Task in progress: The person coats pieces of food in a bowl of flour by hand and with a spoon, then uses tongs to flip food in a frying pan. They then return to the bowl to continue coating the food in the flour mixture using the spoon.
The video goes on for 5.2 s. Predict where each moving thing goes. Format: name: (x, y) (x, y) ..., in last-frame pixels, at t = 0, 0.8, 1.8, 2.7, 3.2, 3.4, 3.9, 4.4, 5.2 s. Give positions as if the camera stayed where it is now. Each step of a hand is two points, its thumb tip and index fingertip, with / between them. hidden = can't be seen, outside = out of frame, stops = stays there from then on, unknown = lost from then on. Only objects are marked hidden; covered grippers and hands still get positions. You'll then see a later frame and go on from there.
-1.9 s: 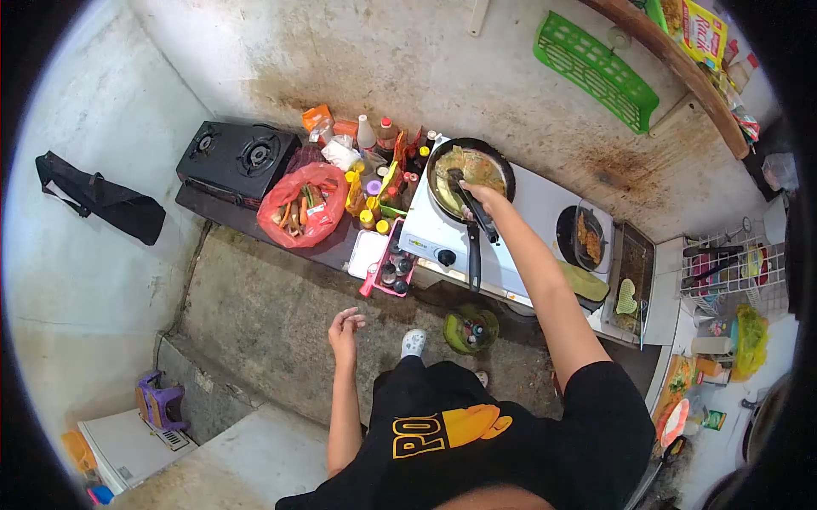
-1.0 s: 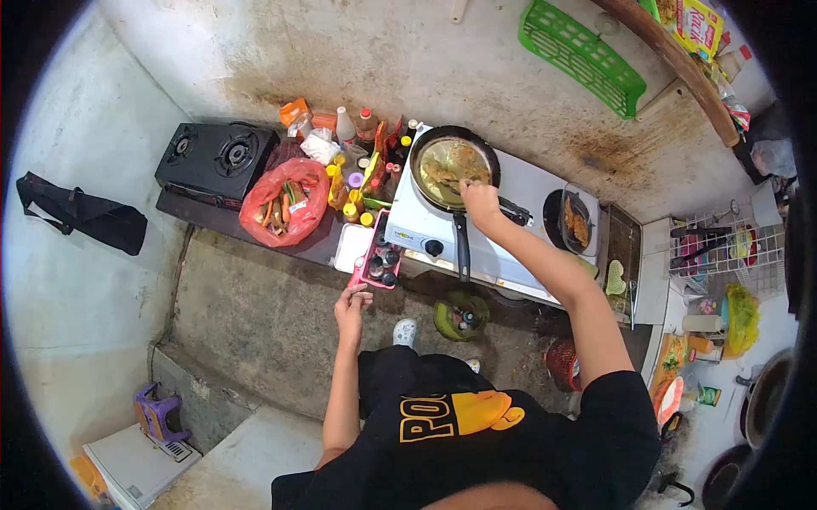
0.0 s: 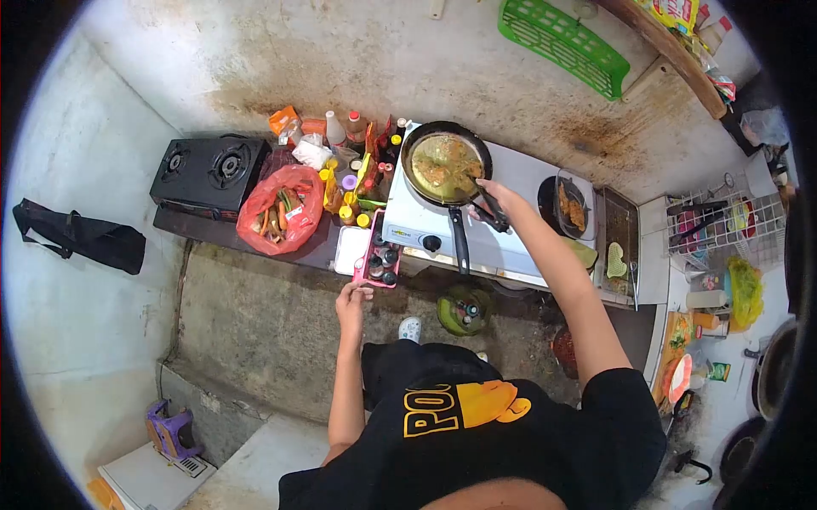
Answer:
black kitchen tongs: (488, 204) (503, 185) (501, 171) (496, 149) (478, 172) (478, 166) (520, 225) (515, 213) (521, 231)
left hand: (358, 289)/(364, 279) (351, 292)/(356, 283) (347, 300)/(352, 290) (349, 295)/(354, 285) (347, 305)/(351, 293) (345, 305)/(350, 294) (350, 303)/(357, 294) (361, 316)/(365, 311) (522, 297)/(526, 295)
right hand: (476, 180)/(467, 196) (490, 181)/(504, 183) (486, 159)/(500, 177) (477, 144)/(486, 136) (458, 168)/(470, 164) (461, 158)/(477, 160) (509, 220)/(532, 220) (507, 213)/(542, 213) (586, 376)/(582, 381)

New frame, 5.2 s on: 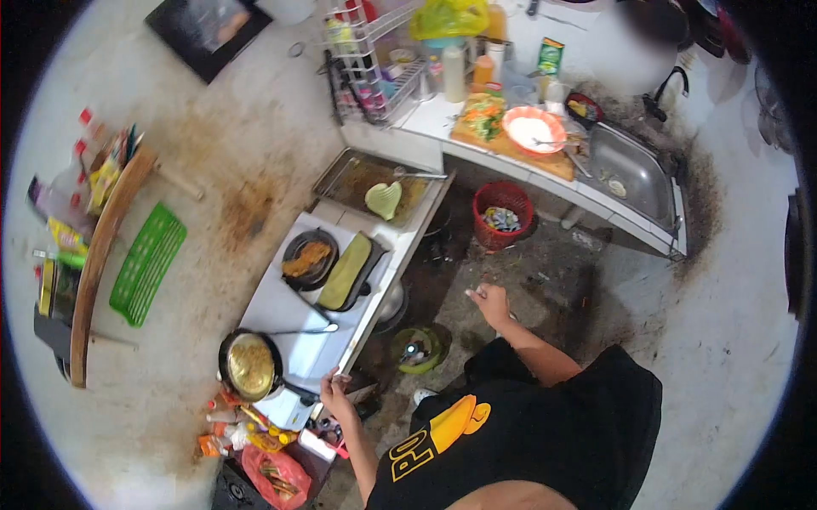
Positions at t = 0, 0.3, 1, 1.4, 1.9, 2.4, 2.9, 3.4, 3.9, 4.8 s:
metal spoon: (551, 143) (551, 143) (554, 137) (544, 104) (557, 101) (541, 96) (541, 96) (541, 96) (541, 96) (552, 100)
left hand: (334, 376)/(337, 369) (428, 266)/(433, 262) (482, 165)/(480, 161) (491, 108)/(493, 108) (507, 101)/(505, 99) (486, 124)/(487, 119) (471, 132)/(471, 128) (470, 129)/(470, 125) (475, 124)/(477, 119) (485, 123)/(488, 121)
right hand: (472, 292)/(477, 296) (554, 208)/(554, 197) (567, 140)/(569, 136) (556, 112)/(552, 111) (582, 118)/(577, 123) (558, 116)/(558, 109) (520, 128)/(520, 128) (544, 111)/(545, 110) (595, 128)/(596, 118) (563, 128)/(564, 124)

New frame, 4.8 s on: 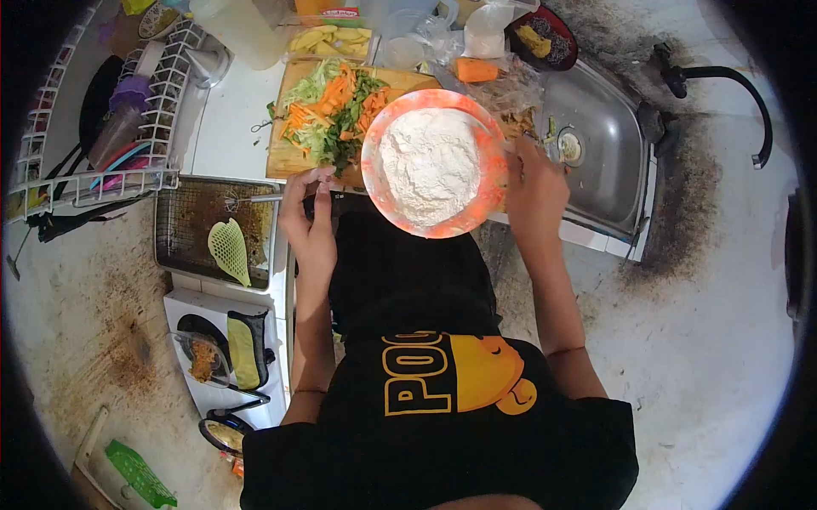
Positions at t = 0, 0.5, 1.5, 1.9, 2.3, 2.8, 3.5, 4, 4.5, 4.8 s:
metal spoon: (506, 148) (497, 145) (483, 145) (474, 153) (458, 174) (453, 185) (470, 161) (489, 155) (506, 158) (517, 160)
left hand: (321, 184)/(327, 171) (318, 191)/(325, 177) (319, 192)/(326, 181) (313, 192)/(321, 180) (318, 187)/(327, 175) (318, 186)/(326, 175) (317, 183)/(324, 173) (332, 191)/(336, 175) (428, 171)/(425, 160) (426, 163)/(420, 160)
right hand: (511, 161)/(515, 150) (519, 168)/(522, 164) (506, 163)/(505, 156) (499, 167)/(501, 159) (485, 187)/(485, 180) (481, 195)/(482, 185) (490, 179)/(494, 172) (515, 169)/(519, 159) (522, 177)/(525, 168) (521, 181)/(522, 174)

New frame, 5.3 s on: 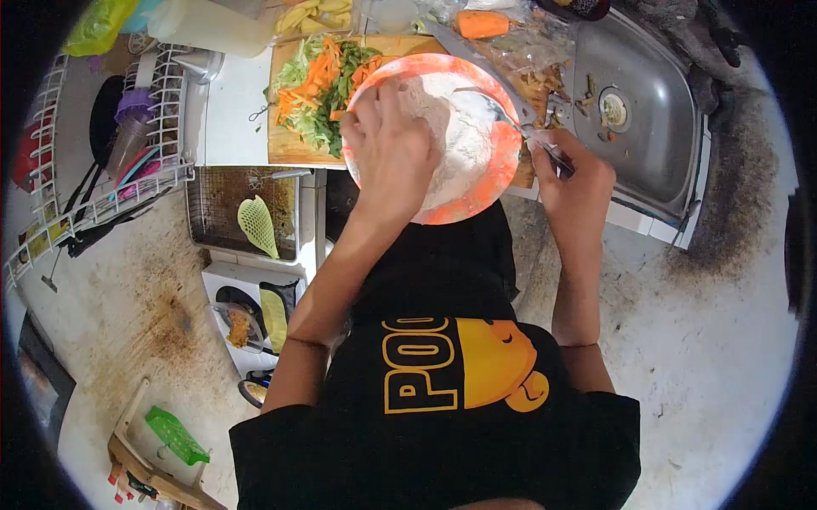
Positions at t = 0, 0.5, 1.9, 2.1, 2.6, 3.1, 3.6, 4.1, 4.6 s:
metal spoon: (520, 125) (511, 130) (480, 146) (480, 146) (487, 156) (498, 150) (480, 152) (507, 161) (507, 161)
left hand: (424, 144)/(419, 134) (355, 155)/(354, 143) (415, 198)/(411, 163) (413, 198)/(410, 163) (402, 207)/(396, 170) (367, 202)/(370, 177) (305, 179)/(311, 167) (299, 190)/(304, 176) (294, 190)/(300, 178)
right hand: (538, 148)/(542, 138) (534, 151)/(537, 142) (502, 155)/(506, 146) (499, 153)/(506, 145) (514, 165)/(514, 152) (525, 166)/(527, 154) (511, 157)/(517, 139) (403, 136)/(401, 122) (421, 115)/(414, 106)

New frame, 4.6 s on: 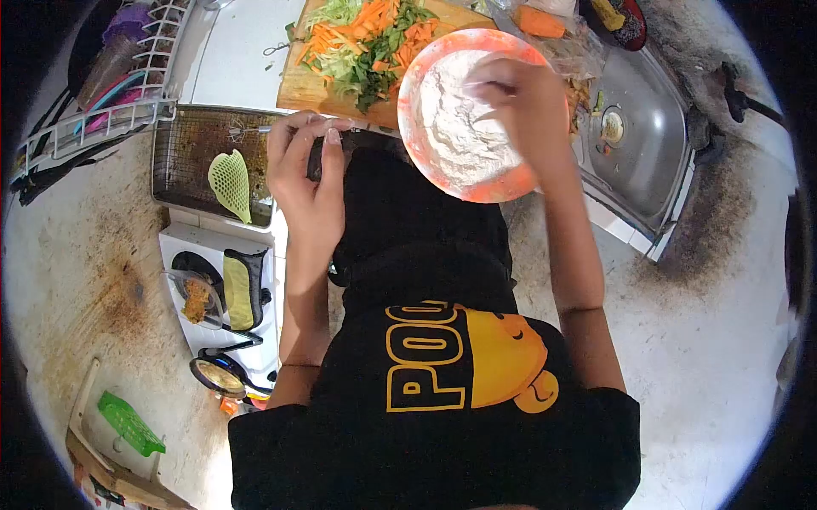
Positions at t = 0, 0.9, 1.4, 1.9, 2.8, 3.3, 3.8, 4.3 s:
metal spoon: (563, 155) (563, 155) (563, 155) (563, 118) (523, 190) (536, 161) (573, 145) (575, 146)
left hand: (331, 136)/(339, 123) (313, 112)/(323, 100) (348, 118)/(359, 105) (337, 131)/(349, 117) (335, 130)/(346, 116) (332, 131)/(345, 117) (339, 149)/(359, 144) (533, 243)/(524, 266)
right hand: (490, 90)/(483, 80) (653, 132)/(655, 135) (621, 123)/(629, 99) (585, 155)/(583, 131) (549, 212)/(548, 200) (550, 192)/(552, 186) (586, 187)/(588, 175) (586, 186)/(588, 173)

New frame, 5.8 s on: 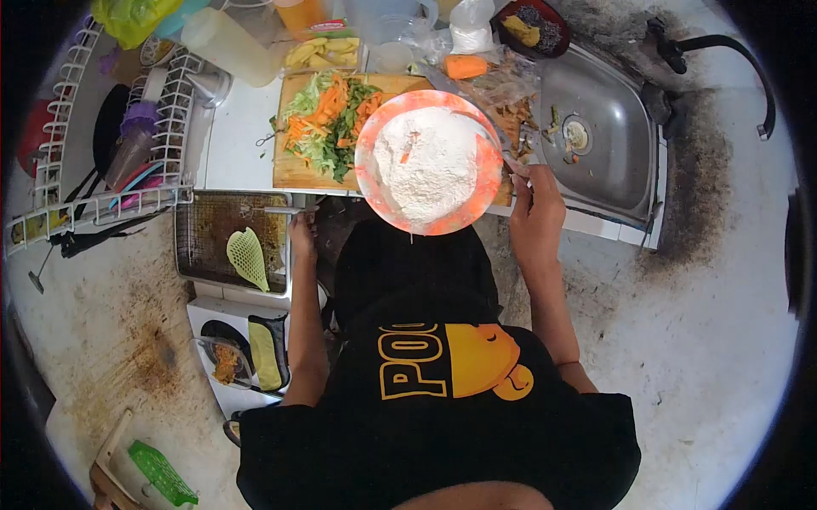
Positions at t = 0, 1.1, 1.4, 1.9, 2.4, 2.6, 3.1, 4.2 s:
metal spoon: (502, 150) (497, 171) (478, 198) (499, 187) (480, 163) (481, 161) (482, 162) (591, 149)
left hand: (305, 207)/(315, 207) (365, 197)/(346, 146) (363, 197)/(340, 148) (358, 197)/(342, 148) (353, 195)/(336, 148) (355, 194)/(338, 148) (358, 192)/(342, 148) (386, 160)/(347, 150)
right hand: (520, 181)/(522, 172) (517, 199)/(519, 190) (502, 218)/(502, 206) (528, 210)/(529, 201) (511, 160)/(511, 156) (508, 158)/(509, 153) (509, 172)/(506, 164) (598, 165)/(599, 153)

